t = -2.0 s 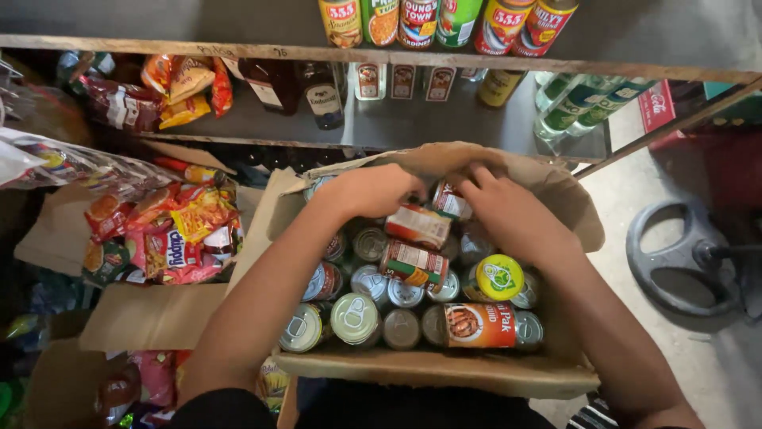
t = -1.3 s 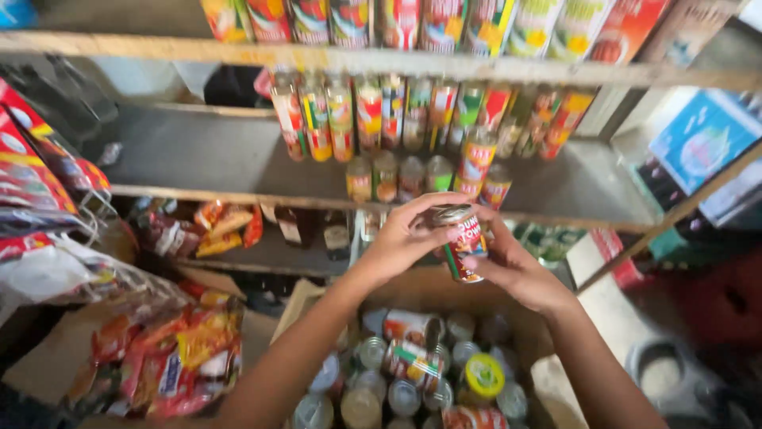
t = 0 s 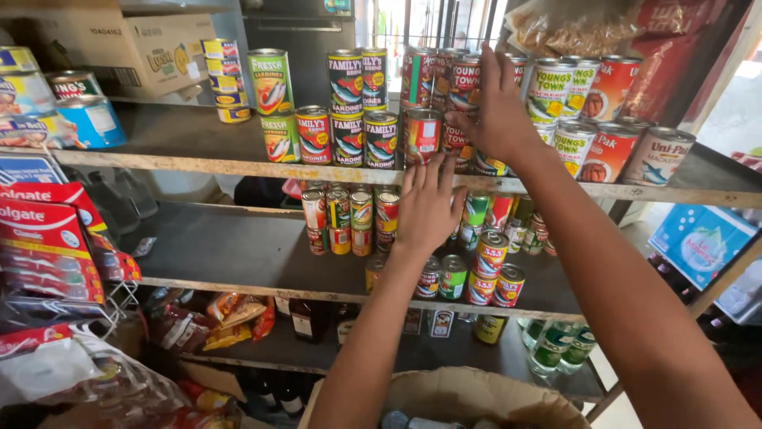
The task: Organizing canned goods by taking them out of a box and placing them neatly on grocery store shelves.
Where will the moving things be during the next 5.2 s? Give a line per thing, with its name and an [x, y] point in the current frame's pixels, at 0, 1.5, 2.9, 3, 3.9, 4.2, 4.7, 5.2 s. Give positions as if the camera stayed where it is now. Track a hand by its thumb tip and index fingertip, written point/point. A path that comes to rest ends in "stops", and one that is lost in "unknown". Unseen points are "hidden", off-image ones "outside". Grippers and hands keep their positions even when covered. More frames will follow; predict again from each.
green Young's Town sardine can: hidden hidden outside outside [423, 344] [476, 227] [577, 80] [521, 87]
left hand: [464, 189]/[452, 151] outside/[431, 404] outside outside/[416, 419] [432, 383]/[409, 331] [475, 260]/[457, 195] [515, 189]/[494, 141] [501, 200]/[489, 147]
right hand: [452, 115]/[491, 48] outside/[493, 420] outside/[447, 421] outside/[458, 417] [440, 369]/[439, 320] [488, 225]/[500, 188] [531, 91]/[584, 43] [502, 100]/[528, 50]

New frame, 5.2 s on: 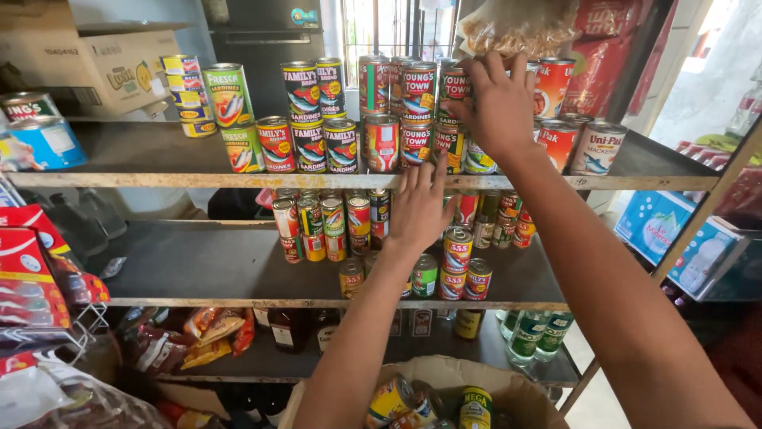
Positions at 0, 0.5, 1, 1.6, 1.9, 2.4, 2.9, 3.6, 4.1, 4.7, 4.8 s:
green Young's Town sardine can: [449, 148] [449, 148] [449, 148] [449, 148] [449, 151] [451, 145] [449, 141] [440, 135] stops
left hand: [455, 198]/[439, 150] [446, 198]/[432, 151] [453, 172]/[430, 140] [453, 160]/[430, 146] [449, 163]/[430, 145] [443, 169]/[431, 146] [440, 171]/[429, 146] [438, 168]/[432, 151] [437, 165]/[426, 144] [442, 179]/[420, 141] [444, 176]/[416, 145]
right hand: [448, 108]/[466, 62] [458, 104]/[465, 62] [475, 83]/[473, 74] [453, 76]/[465, 70] [488, 97]/[487, 85] [469, 170]/[467, 149] [468, 183]/[448, 155] [440, 181]/[439, 152] [446, 190]/[438, 164] stops

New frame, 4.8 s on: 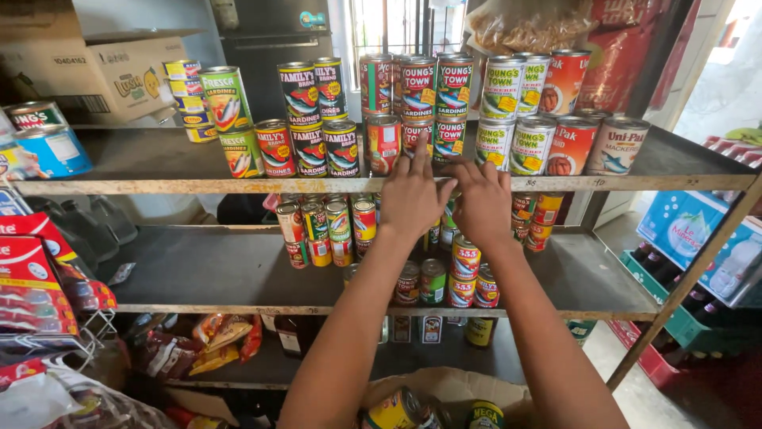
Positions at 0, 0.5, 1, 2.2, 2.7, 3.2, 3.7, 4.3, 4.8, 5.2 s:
red Young's Town sardine can: hidden hidden hidden outside [432, 424] [425, 310] [424, 197] [414, 158] stops
left hand: [453, 181]/[423, 149] [437, 172]/[418, 169] [433, 223]/[420, 176] outside/[442, 403] [433, 415]/[445, 401] [437, 332]/[430, 286] [416, 228]/[410, 202] [395, 228]/[385, 181] [396, 237]/[384, 189] outside
right hand: [462, 197]/[449, 174] [466, 200]/[451, 172] [459, 228]/[458, 175] outside outside/[439, 420] [437, 334]/[439, 291] [422, 238]/[422, 160] [412, 183]/[406, 127] [421, 199]/[413, 161] [397, 417]/[382, 405]

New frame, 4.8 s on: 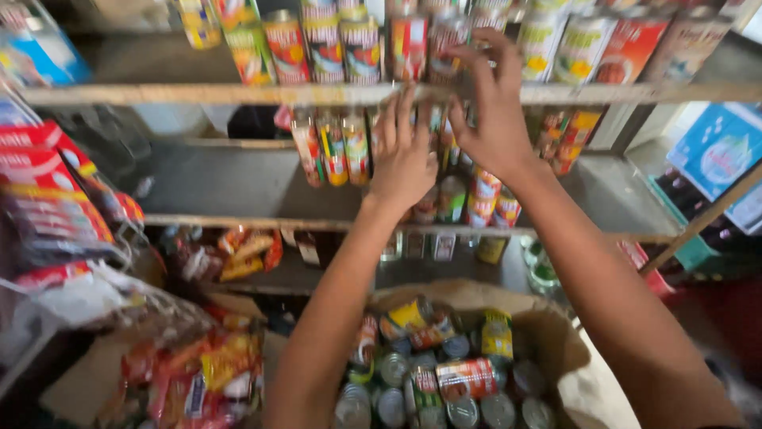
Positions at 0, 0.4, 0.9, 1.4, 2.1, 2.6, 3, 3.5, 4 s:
green Young's Town sardine can: [425, 397] [425, 397] [423, 415] [419, 377] [413, 314] [411, 317] [409, 316] [433, 277] [507, 35]
left hand: [425, 147]/[415, 90] [433, 389]/[452, 365] [409, 426]/[433, 397] [403, 396]/[440, 362] [408, 291]/[429, 266] [405, 290]/[429, 286] [401, 277]/[434, 307] [392, 263]/[438, 273] [474, 135]/[468, 86]
right hand: [458, 101]/[454, 51] [422, 318]/[407, 308] [423, 350]/[401, 343] [429, 317]/[414, 317] [419, 347]/[427, 281] [414, 349]/[423, 283] [415, 350]/[422, 288] [428, 309]/[451, 254] [508, 85]/outside

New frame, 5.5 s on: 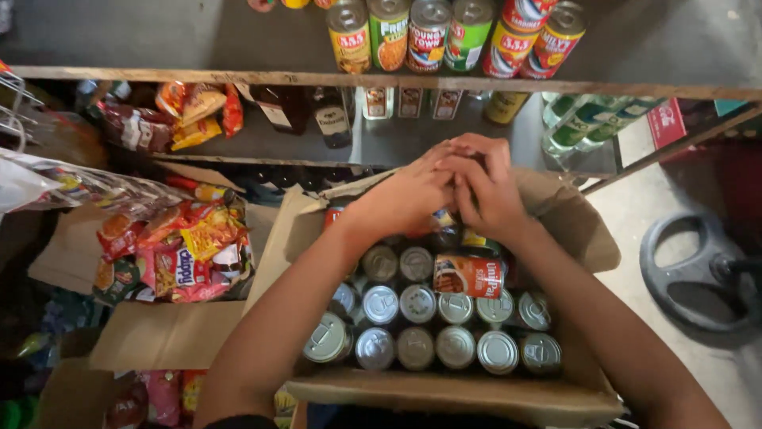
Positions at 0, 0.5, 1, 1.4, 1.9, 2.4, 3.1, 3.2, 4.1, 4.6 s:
orange Uni-Pak squid can: hidden [446, 226] [457, 206] [468, 170] [481, 168] [472, 187] [535, 141] [625, 63] hidden hidden
left hand: [428, 219]/[462, 180] [433, 243]/[438, 221] [454, 235]/[464, 177] [445, 135]/[441, 144] [469, 205]/[463, 138] [470, 224]/[485, 137] [522, 165]/[528, 75] [581, 114]/[591, 23] outside outside
right hand: [460, 178]/[444, 163] [465, 181]/[456, 161] [452, 195]/[469, 152] [462, 195]/[497, 132] [495, 171]/[507, 122] [481, 175]/[487, 141] [557, 123]/[575, 80] [654, 69]/[704, 9] unknown

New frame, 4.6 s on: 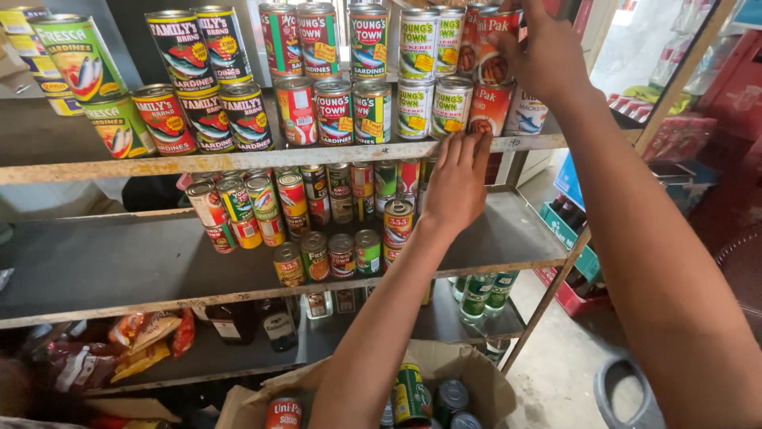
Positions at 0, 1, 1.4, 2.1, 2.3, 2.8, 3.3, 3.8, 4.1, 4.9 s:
red Family's Brand sardine can: hidden hidden hidden hidden hidden [421, 248] [423, 247] [449, 225] [401, 171] [25, 50]
left hand: [476, 176]/[485, 130] [474, 164]/[478, 115] [475, 164]/[478, 115] [473, 209]/[479, 164] [434, 274]/[447, 247] [407, 304]/[413, 271] [402, 303]/[411, 268] [405, 289]/[410, 269] [334, 192]/[337, 176] [119, 145]/[13, 80]
right hand: [493, 38]/[511, 3] [499, 36]/[509, 2] [486, 59]/outside [513, 98]/[557, 50] [472, 187]/[484, 161] [409, 263]/[426, 256] [413, 261]/[433, 255] [441, 236]/[449, 216] [397, 191]/[422, 136] [43, 94]/[21, 15]

